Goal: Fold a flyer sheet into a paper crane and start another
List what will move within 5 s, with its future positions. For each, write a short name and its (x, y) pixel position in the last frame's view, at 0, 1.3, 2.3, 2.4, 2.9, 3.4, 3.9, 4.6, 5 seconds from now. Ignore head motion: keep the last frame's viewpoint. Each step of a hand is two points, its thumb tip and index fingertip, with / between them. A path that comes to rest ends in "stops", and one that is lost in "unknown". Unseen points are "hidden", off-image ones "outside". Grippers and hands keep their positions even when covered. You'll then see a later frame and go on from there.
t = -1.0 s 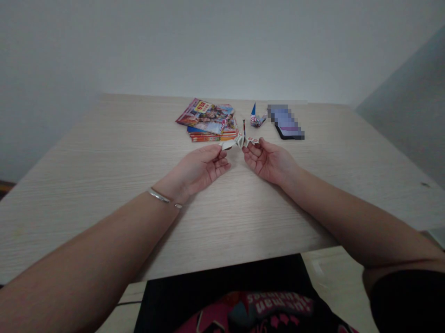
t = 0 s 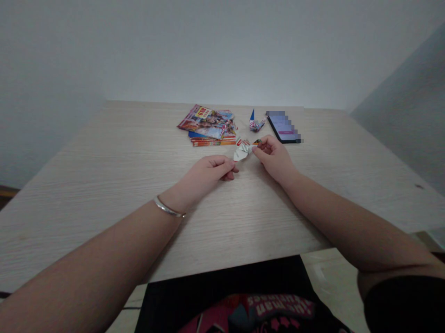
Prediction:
white paper crane: (244, 150) (249, 131) stops
pink flyer with yellow price label: (207, 121) (207, 121) (210, 123) (212, 123) (215, 124) (213, 121) (217, 155) (223, 163) (225, 164)
left hand: (235, 164)/(237, 174) (216, 151)/(220, 148) (223, 140)/(220, 132) (223, 141)/(222, 134) (219, 136)/(218, 139) (205, 131)/(204, 128) (223, 180)/(221, 181) (212, 162)/(213, 155) (214, 167)/(207, 154)
right hand: (250, 148)/(257, 148) (258, 139)/(261, 141) (248, 154)/(251, 155) (248, 154)/(251, 155) (249, 154)/(250, 155) (247, 156)/(250, 156) (250, 156)/(247, 155) (239, 175)/(237, 178) (244, 176)/(241, 180)

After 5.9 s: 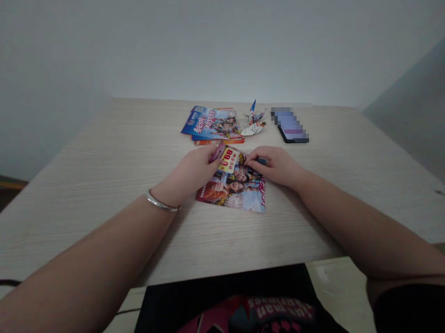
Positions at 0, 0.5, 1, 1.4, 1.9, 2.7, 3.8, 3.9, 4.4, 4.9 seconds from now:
pink flyer with yellow price label: (234, 178) (224, 166) (233, 167) (233, 170) (233, 168) (237, 166) (239, 166) (241, 165) (247, 161) (249, 159)
left hand: (219, 159)/(221, 160) (215, 153)/(218, 151) (234, 153)/(237, 161) (236, 159)/(236, 160) (230, 163)/(230, 161) (238, 159)/(236, 148) (239, 157)/(240, 150) (240, 158)/(243, 149) (236, 160)/(240, 148) (235, 160)/(238, 152)
right hand: (248, 163)/(245, 168) (247, 174)/(240, 172) (245, 156)/(249, 159) (244, 156)/(248, 155) (242, 158)/(246, 156) (239, 150)/(243, 154) (239, 150)/(243, 153) (241, 149)/(244, 152) (251, 141)/(258, 145) (258, 139)/(262, 142)

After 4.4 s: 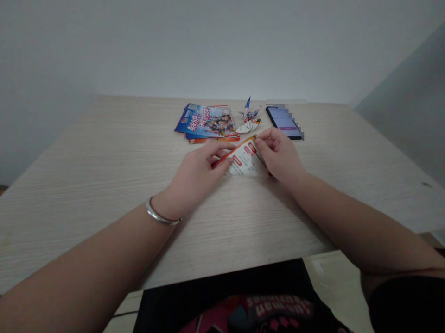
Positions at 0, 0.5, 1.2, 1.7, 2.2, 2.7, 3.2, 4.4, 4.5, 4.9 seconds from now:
left hand: (234, 160)/(237, 147) (232, 159)/(236, 152) (230, 160)/(231, 153) (225, 164)/(230, 156) (244, 189)/(245, 169) (245, 195)/(246, 168) (245, 198)/(246, 170) (248, 197)/(247, 173) stops
right hand: (248, 140)/(256, 144) (255, 138)/(259, 140) (250, 144)/(255, 147) (243, 149)/(246, 152) (245, 147)/(246, 150) (246, 146)/(247, 150) (246, 146)/(247, 150) (244, 145)/(245, 146) stops

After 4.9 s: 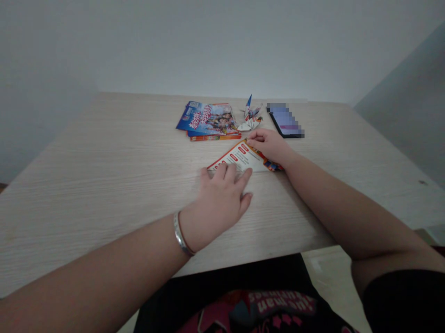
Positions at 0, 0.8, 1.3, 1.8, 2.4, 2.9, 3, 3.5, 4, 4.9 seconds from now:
pink flyer with yellow price label: (243, 159) (244, 159) (244, 159) (247, 159) (247, 159) (247, 159) (247, 159) (248, 160) (247, 160) (243, 168)
left hand: (249, 192)/(249, 170) (249, 194)/(244, 178) (243, 188)/(246, 174) (242, 186)/(244, 178) (243, 186)/(245, 175) (245, 187)/(246, 175) (245, 187)/(246, 175) (239, 183)/(234, 180) unknown
right hand: (245, 143)/(247, 144) (250, 150)/(250, 143) (249, 171)/(253, 164) (263, 173)/(272, 167) (285, 174)/(286, 170) (259, 170)/(270, 166) (258, 173)/(268, 166) (257, 172)/(268, 162) (261, 173)/(270, 163) (270, 157)/(266, 157)

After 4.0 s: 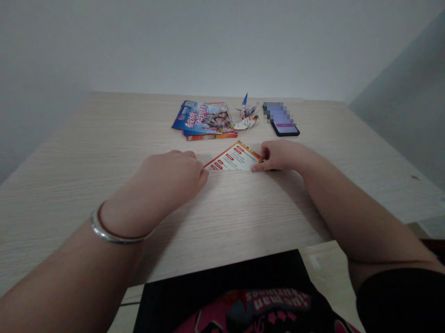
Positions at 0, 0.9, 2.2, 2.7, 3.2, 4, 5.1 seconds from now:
pink flyer with yellow price label: (239, 158) (233, 167) (228, 165) (228, 165) (228, 167) (228, 177) (220, 170)
right hand: (252, 171)/(262, 161) (260, 155)/(256, 155) (250, 173)/(241, 178) (253, 171)/(241, 172) (246, 174)/(232, 176) (253, 184)/(238, 188) (237, 162)/(244, 168)

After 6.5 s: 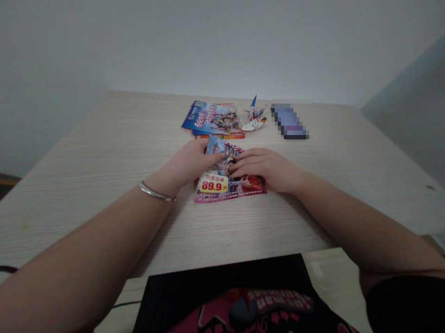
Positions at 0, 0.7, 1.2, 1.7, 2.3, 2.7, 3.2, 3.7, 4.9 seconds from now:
pink flyer with yellow price label: (227, 172) (224, 171) (223, 173) (229, 164) (232, 162) (233, 161) (231, 159) (231, 158) (228, 155)
left hand: (222, 157)/(220, 159) (222, 155)/(219, 160) (228, 148)/(224, 162) unknown
right hand: (243, 180)/(231, 182) (242, 181)/(231, 183) (235, 172)/(241, 179) (239, 155)/(243, 160) (239, 150)/(252, 154) (237, 153)/(245, 151) (239, 160)/(237, 155) (239, 160)/(236, 156) (239, 155)/(236, 153)

